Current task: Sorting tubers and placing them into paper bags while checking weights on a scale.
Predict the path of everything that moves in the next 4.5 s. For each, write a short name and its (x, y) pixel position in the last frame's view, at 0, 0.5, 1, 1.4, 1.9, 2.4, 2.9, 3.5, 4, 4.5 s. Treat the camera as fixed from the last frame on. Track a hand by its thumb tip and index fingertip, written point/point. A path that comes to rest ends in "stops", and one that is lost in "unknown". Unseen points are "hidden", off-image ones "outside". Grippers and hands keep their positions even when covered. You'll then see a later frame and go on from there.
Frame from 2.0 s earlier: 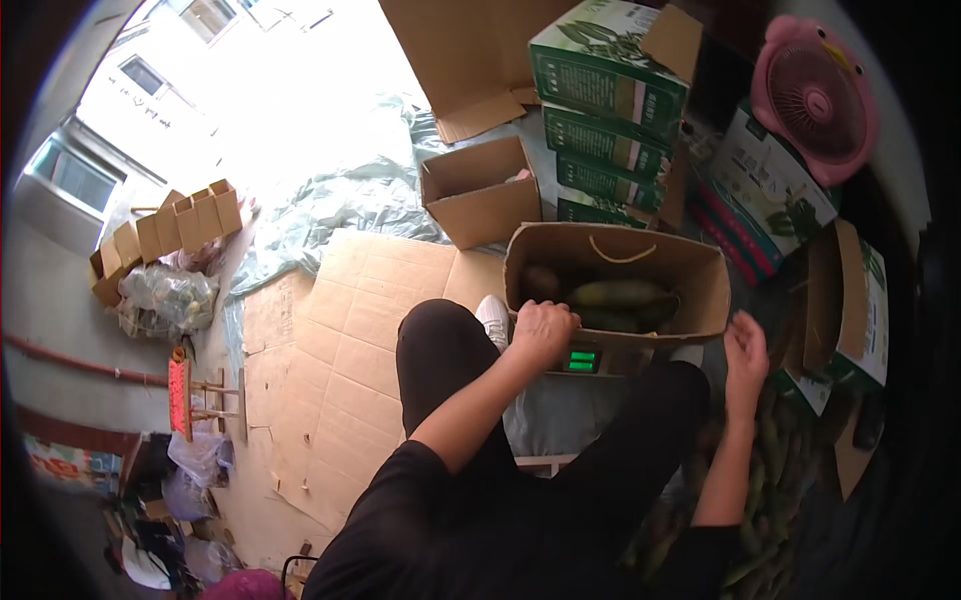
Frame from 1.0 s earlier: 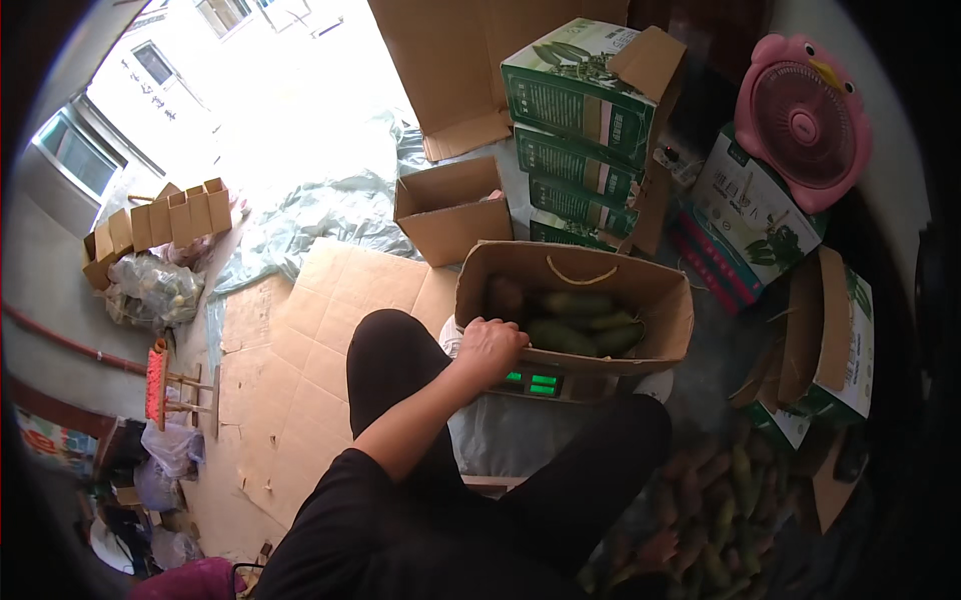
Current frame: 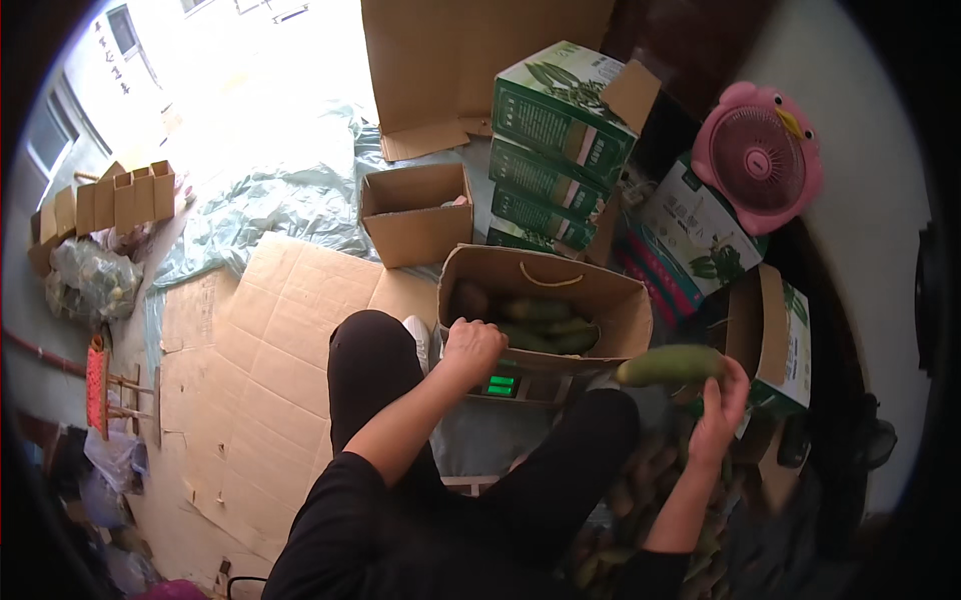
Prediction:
long green radish: (671, 366) (550, 418) (550, 418) (550, 418) (585, 455) (610, 483) (734, 373) (534, 323) stops
long reddish-brown tuber: hidden hidden (650, 474) (650, 474) (650, 474) (650, 474) (650, 474) (650, 474) (650, 474) (664, 454)
left hand: (489, 352)/(493, 350) (485, 339)/(490, 336) (481, 343)/(478, 338) (481, 346)/(480, 341) (488, 349)/(487, 345) (491, 352)/(489, 345) (494, 350)/(493, 342) (487, 343)/(484, 334) (481, 341)/(480, 334) (486, 347)/(485, 343)
right hand: (716, 379)/(727, 359) (654, 367)/(656, 356) (558, 465)/(561, 465) (532, 447)/(528, 448) (550, 461)/(539, 461) (577, 505)/(583, 502) (716, 372)/(732, 356) (629, 470)/(629, 469) (615, 502)/(634, 496) (627, 484)/(645, 466)

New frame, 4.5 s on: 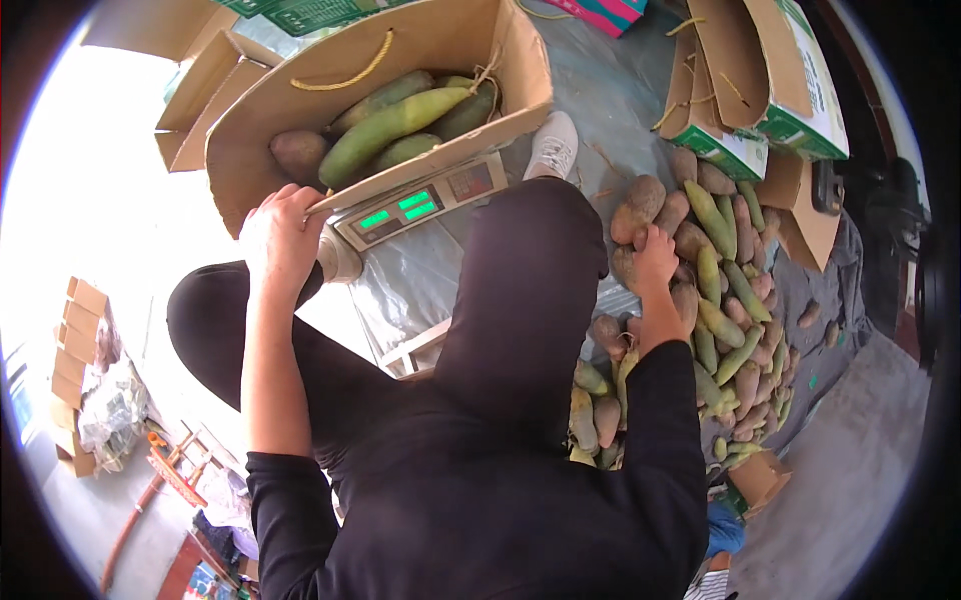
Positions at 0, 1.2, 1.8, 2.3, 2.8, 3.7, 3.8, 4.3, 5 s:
cardboard produce box with yellow rope handles: (378, 108) (382, 126) (374, 135) (378, 122) (378, 122) (378, 122) (378, 122) (375, 128) (328, 123)
long reddish-brown tuber: (670, 216) (422, 73) stops
left hand: (322, 209)/(319, 204) (335, 205)/(324, 194) (329, 200)/(316, 176) (314, 191)/(306, 173) (295, 189)/(294, 173) (194, 158)/(194, 159) (199, 158)/(198, 162) (252, 176)/(250, 195) (232, 186)/(227, 188)
right hand: (638, 257)/(651, 229) (575, 32)/outside (616, 309)/(618, 303) (594, 318)/(597, 312) (580, 321)/(583, 316) (574, 54)/(593, 62) (561, 45)/(586, 55) (528, 54)/(556, 64) (491, 28)/(511, 37)

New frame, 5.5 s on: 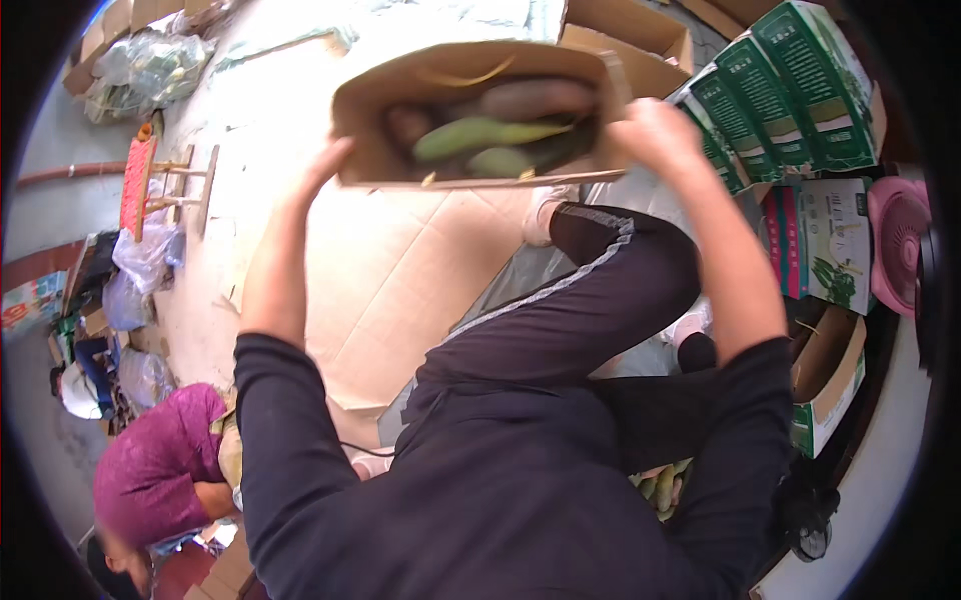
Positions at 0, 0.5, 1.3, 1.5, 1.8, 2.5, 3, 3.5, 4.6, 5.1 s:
cardboard produce box with yellow rope handles: (480, 120) (366, 264) (344, 254) (376, 246) (326, 251) hidden hidden hidden hidden hidden
green and white cardboard box with side holes: (826, 375) (826, 375) (826, 375) (826, 375) (826, 375) (826, 375) (826, 375) (830, 383) (815, 397) (736, 257)
left hand: (328, 149)/(326, 138) (272, 286)/(264, 293) (475, 216)/(472, 190) (453, 250)/(454, 220) (429, 251)/(426, 229) (389, 256)/(386, 247) (677, 192)/(687, 181) (675, 193)/(678, 181) (685, 206)/(683, 191) (669, 188)/(668, 176)
right hand: (611, 127)/(615, 122) (471, 181)/(477, 177) (761, 305)/(757, 306) (751, 330)/(748, 329) (735, 310)/(733, 307) (742, 296)/(741, 289) (807, 365)/(809, 358) (782, 383)/(783, 391) (793, 478)/(784, 462) (805, 321)/(791, 314)

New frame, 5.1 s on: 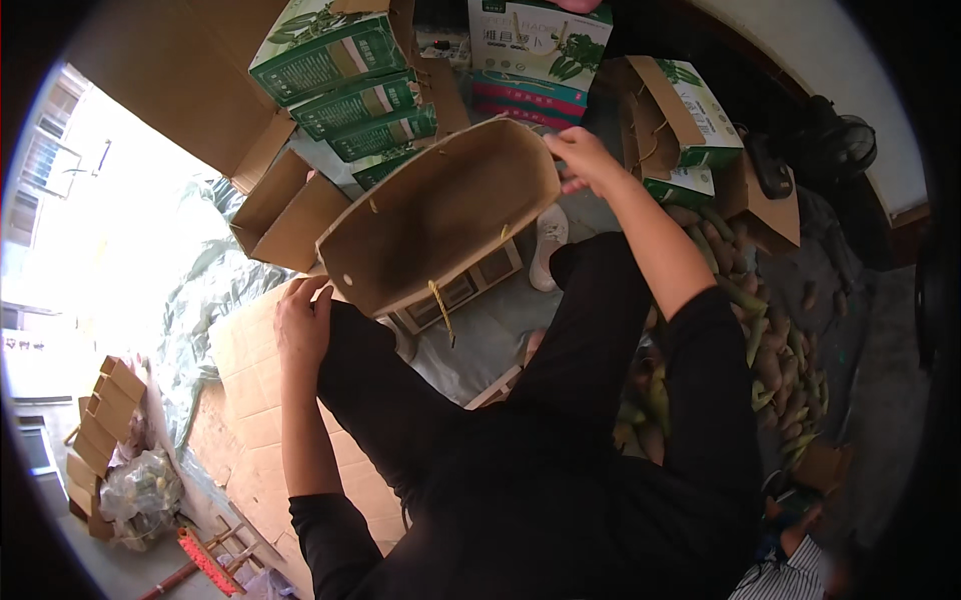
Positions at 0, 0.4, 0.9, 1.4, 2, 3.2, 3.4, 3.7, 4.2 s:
green and white cardboard box with side holes: (438, 217) (418, 204) (416, 203) (420, 207) (416, 213) (409, 221) (413, 220) stops
plump brown tuber: hidden hidden hidden hidden hidden (629, 361) (628, 367) (631, 362) (622, 182)
tapered green radish: hidden hidden hidden (671, 364) (685, 354) (638, 318) stops
left hand: (326, 290)/(324, 283) (314, 304)/(310, 292) (391, 269)/(398, 230) (373, 228)/(358, 216) (397, 269)/(392, 260) (382, 283)/(380, 272) (389, 283)/(386, 271) (390, 287)/(395, 274) (395, 285)/(402, 280)
right hand: (542, 139)/(545, 148) (527, 178)/(528, 168) (612, 284)/(611, 280) (576, 391)/(579, 395) (656, 356)/(652, 358) (645, 354)/(642, 338) (646, 367)/(644, 348) (633, 374)/(642, 351) (623, 210)/(635, 168)

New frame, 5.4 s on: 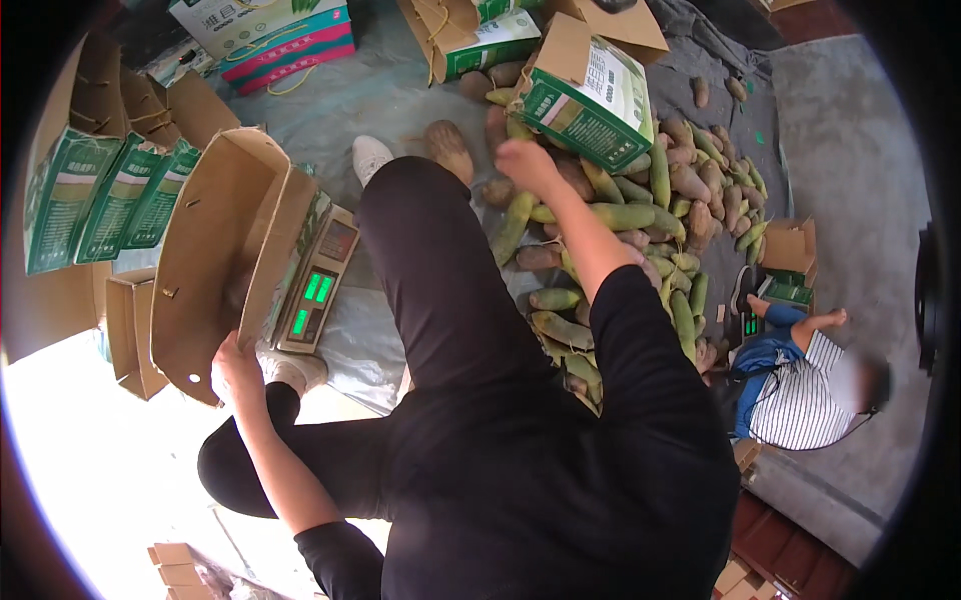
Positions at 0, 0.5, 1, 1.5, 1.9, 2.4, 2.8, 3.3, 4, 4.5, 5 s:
green and white cardboard box: (589, 93) (589, 93) (597, 83) (604, 91) (610, 85) (664, 12) outside outside stops
tapered green radish: (514, 225) (514, 225) (514, 225) (514, 225) (514, 225) (514, 225) (514, 225) (514, 225) (514, 225) (506, 227) (521, 190)
right hand: (496, 162)/(500, 154) (530, 206)/(539, 198) (525, 106)/(520, 94) (551, 123)/(549, 120) (646, 115)/(646, 109) (719, 63)/(729, 48) outside (507, 86)/(507, 61) (500, 252)/(501, 237) (518, 208)/(526, 195) (520, 200)/(524, 187)

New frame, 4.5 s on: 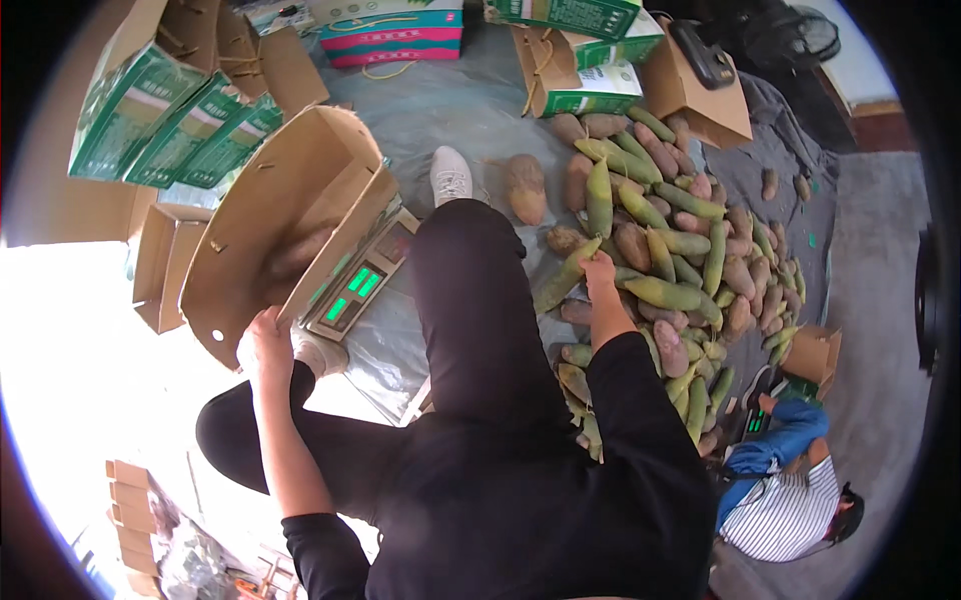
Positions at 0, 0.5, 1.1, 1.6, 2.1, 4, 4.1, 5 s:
tapered green radish: (565, 277) (588, 243) hidden hidden (541, 165) (332, 199) stops
thick green radish: (662, 292) (662, 292) (662, 292) (662, 292) hidden (659, 292) (660, 291) (533, 112)
right hand: (577, 259)/(586, 248) (579, 250)/(585, 239) (562, 242)/(571, 227) (556, 225)/(565, 207) (540, 189)/(550, 164) (603, 277)/(601, 265) (604, 278)/(601, 267) (581, 105)/(580, 74)

